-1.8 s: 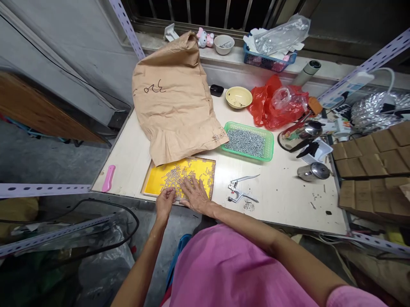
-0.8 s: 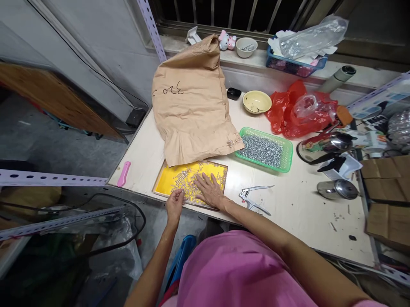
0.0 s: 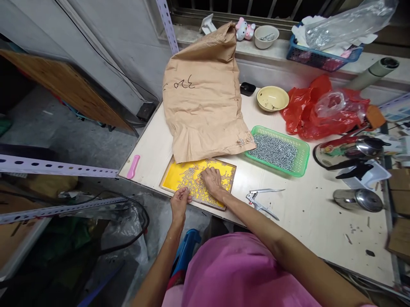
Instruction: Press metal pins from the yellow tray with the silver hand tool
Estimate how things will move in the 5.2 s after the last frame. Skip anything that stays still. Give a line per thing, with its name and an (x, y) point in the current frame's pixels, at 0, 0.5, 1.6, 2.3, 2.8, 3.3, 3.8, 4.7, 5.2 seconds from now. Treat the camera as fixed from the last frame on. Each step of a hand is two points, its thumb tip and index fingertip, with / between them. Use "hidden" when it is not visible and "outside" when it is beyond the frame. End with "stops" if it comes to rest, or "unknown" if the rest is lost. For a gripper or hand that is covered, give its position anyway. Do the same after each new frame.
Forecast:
left hand: (189, 190)/(187, 188) (195, 180)/(192, 177) (192, 182)/(191, 183) (201, 183)/(204, 179) (201, 186)/(203, 189) (201, 190)/(200, 188) (189, 189)/(190, 184) (195, 188)/(195, 186) (196, 190)/(196, 188)
right hand: (203, 177)/(202, 176) (207, 176)/(205, 177) (198, 172)/(195, 170) (200, 181)/(204, 185) (203, 184)/(203, 187) (196, 173)/(195, 175) (195, 182)/(197, 185) (201, 185)/(201, 185) (199, 181)/(198, 182)

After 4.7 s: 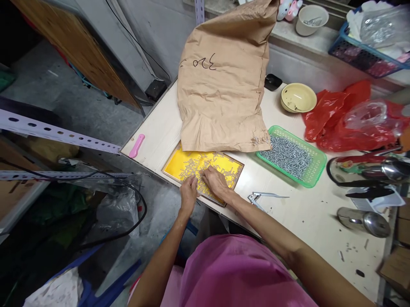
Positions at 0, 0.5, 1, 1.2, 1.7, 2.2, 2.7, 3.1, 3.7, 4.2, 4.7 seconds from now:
silver hand press tool: (258, 199) (258, 199) (258, 199) (258, 199) (258, 199) (258, 199) (258, 199) (253, 198) (250, 193) stops
left hand: (197, 179)/(197, 177) (198, 181)/(198, 179) (204, 182)/(205, 183) (200, 181)/(202, 182) (194, 183)/(192, 181) (204, 178)/(202, 178) (235, 199)/(235, 199) (255, 206)/(253, 203) (255, 202)/(251, 201) (262, 207)/(253, 204) (258, 208)/(254, 205)
right hand: (203, 176)/(203, 177) (203, 172)/(201, 173) (202, 178)/(202, 181) (202, 178)/(201, 179) (197, 172)/(197, 173) (205, 182)/(204, 183) (237, 197)/(238, 198) (280, 213)/(275, 208) (278, 226)/(278, 218) (275, 217)/(271, 213) (277, 217)/(272, 214)

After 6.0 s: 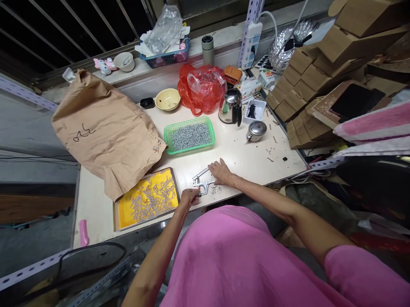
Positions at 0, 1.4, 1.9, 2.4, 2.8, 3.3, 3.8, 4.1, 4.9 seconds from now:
silver hand press tool: (203, 182) (201, 176) (201, 178) (201, 179) (199, 184) (195, 184) (198, 181) (201, 177) (203, 176)
left hand: (202, 190)/(199, 192) (214, 174)/(213, 175) (218, 187)/(220, 175) (222, 200)/(225, 189) (169, 200)/(173, 199) (156, 188)/(159, 189) (196, 186)/(194, 190) (201, 187)/(199, 191) (205, 187)/(201, 191)
right hand: (214, 183)/(208, 167) (216, 172)/(217, 173) (219, 172)/(214, 165) (199, 184)/(199, 186) (190, 186)/(191, 188) (195, 159)/(191, 156) (215, 180)/(214, 182) (217, 177)/(215, 179) (215, 182)/(207, 164)

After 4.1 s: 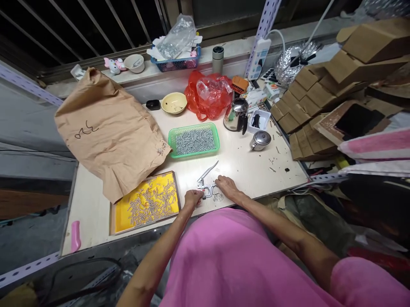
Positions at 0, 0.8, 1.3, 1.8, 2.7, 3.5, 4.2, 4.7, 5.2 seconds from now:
left hand: (203, 192)/(202, 197) (207, 193)/(204, 197) (206, 192)/(203, 198) (215, 183)/(216, 173) (215, 176)/(216, 175) (222, 203)/(225, 192) (155, 191)/(158, 188) (180, 185)/(180, 187) (203, 190)/(201, 195)
right hand: (220, 184)/(218, 185) (218, 188)/(211, 169) (217, 184)/(214, 172) (220, 184)/(216, 172) (218, 175)/(218, 173) (205, 181)/(204, 182) (196, 156)/(190, 151) (220, 189)/(217, 189) unknown

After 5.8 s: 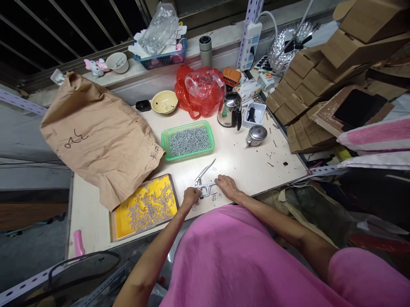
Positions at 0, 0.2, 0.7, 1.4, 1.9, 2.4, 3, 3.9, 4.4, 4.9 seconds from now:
silver hand press tool: (204, 182) (204, 182) (204, 184) (205, 185) (206, 183) (204, 182) (202, 183) (204, 188) (200, 193) (199, 195)
left hand: (202, 193)/(201, 197) (202, 195)/(201, 199) (203, 197)/(202, 201) (204, 196)/(204, 201) (209, 191)/(209, 186) (216, 184)/(214, 174) (215, 178)/(215, 180) (225, 207)/(226, 194) (167, 212)/(170, 208) (152, 196)/(154, 199)
right hand: (221, 183)/(217, 184) (221, 184)/(217, 185) (221, 185)/(218, 186) (219, 187)/(207, 170) (217, 182)/(214, 175) (221, 182)/(217, 173) (216, 177)/(218, 176) (205, 186)/(203, 187) (192, 195)/(192, 197) (202, 170)/(199, 170)

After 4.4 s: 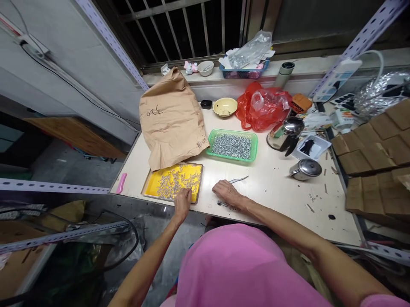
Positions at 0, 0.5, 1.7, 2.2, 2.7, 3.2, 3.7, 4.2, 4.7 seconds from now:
silver hand press tool: (225, 191) (224, 192) (232, 188) (233, 187) (234, 187) (234, 186) (235, 183) (233, 181) (232, 185)
left hand: (191, 192)/(193, 190) (184, 173)/(183, 176) (223, 194)/(221, 197) (223, 195)/(221, 199) (223, 195)/(222, 199) (229, 192)/(229, 189) (238, 191)/(242, 182) (240, 187)/(241, 189) (240, 199)/(247, 192)
right hand: (216, 189)/(215, 191) (237, 171)/(233, 171) (242, 196)/(239, 196) (241, 198)/(239, 195) (242, 198)/(241, 176) (241, 192)/(242, 184) (245, 194)/(245, 184) (246, 187)/(245, 188) (248, 188)/(247, 183)

